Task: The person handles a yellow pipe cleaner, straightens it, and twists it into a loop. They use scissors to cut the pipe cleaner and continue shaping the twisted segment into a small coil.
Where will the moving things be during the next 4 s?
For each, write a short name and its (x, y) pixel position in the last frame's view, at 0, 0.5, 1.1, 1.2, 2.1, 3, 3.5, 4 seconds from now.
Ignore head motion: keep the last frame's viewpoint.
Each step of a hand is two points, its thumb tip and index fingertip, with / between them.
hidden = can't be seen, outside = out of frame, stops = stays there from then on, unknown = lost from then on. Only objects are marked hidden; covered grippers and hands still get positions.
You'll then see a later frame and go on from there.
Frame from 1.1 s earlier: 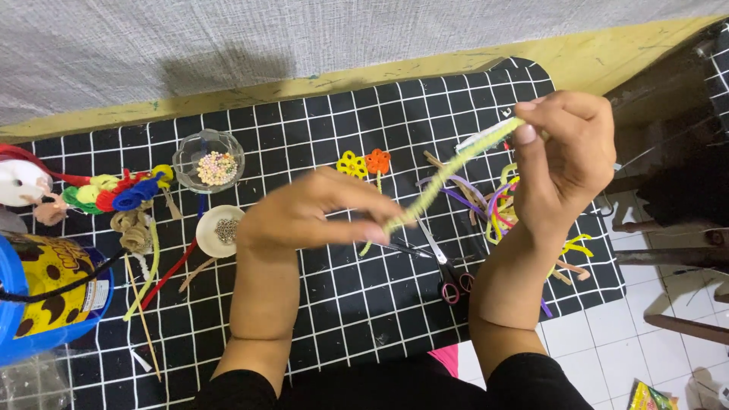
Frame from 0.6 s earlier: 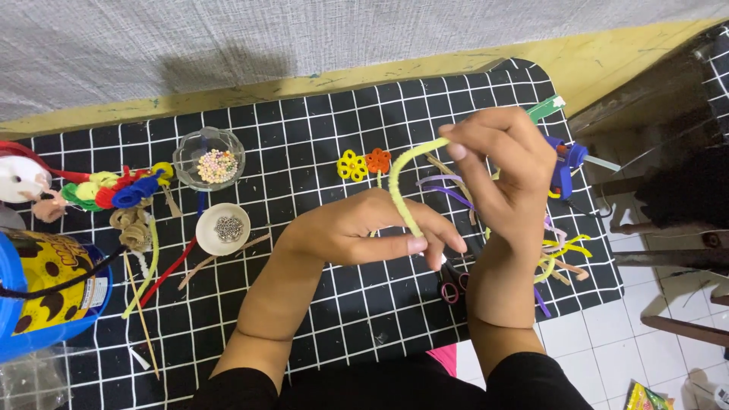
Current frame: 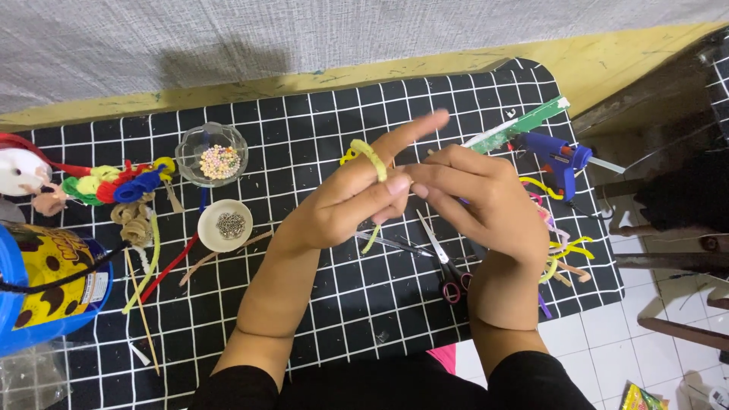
pale yellow pipe cleaner: (369, 156) (369, 198) (401, 188) (405, 193) (403, 229) (381, 183) (390, 180) (414, 239)
left hand: (403, 181)/(442, 174) (409, 232)/(438, 135) (397, 172)/(418, 116) (387, 188)/(427, 137) (421, 261)/(468, 262) (408, 193)/(428, 127) (405, 187)/(433, 129) (419, 260)/(418, 277)
right hand: (421, 185)/(400, 176) (452, 181)/(420, 181) (444, 212)/(435, 207) (443, 220)/(435, 210) (425, 196)/(406, 195) (421, 192)/(406, 179) (427, 204)/(418, 192) (454, 250)/(435, 243)

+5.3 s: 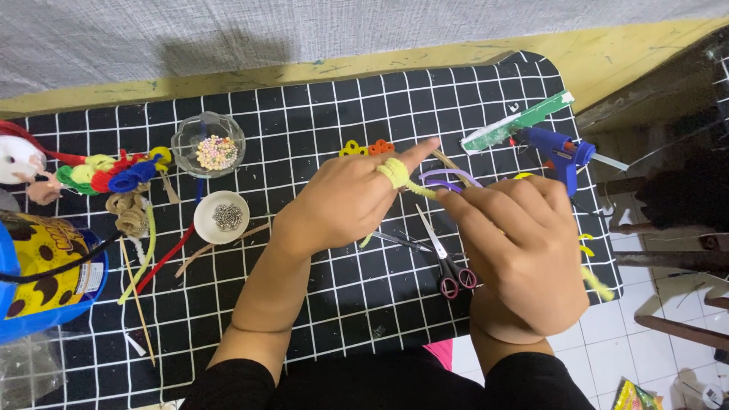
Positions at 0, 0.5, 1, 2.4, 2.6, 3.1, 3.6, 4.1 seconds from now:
pale yellow pipe cleaner: (398, 175) (408, 239) (401, 218) (419, 230) (419, 249) (354, 181) (380, 169) (418, 225)
left hand: (393, 182)/(436, 138) (406, 254)/(397, 270) (421, 249)/(418, 275) (415, 244)/(447, 241) (416, 270)/(462, 275) (377, 216)/(421, 144) (406, 189)/(427, 120) (392, 249)/(391, 265)
right hand: (452, 207)/(440, 196) (440, 211)/(436, 220) (424, 210)/(398, 199) (491, 234)/(493, 239) (450, 177)/(470, 135) (414, 174)/(482, 83) (475, 205)/(544, 165) (504, 227)/(517, 216)

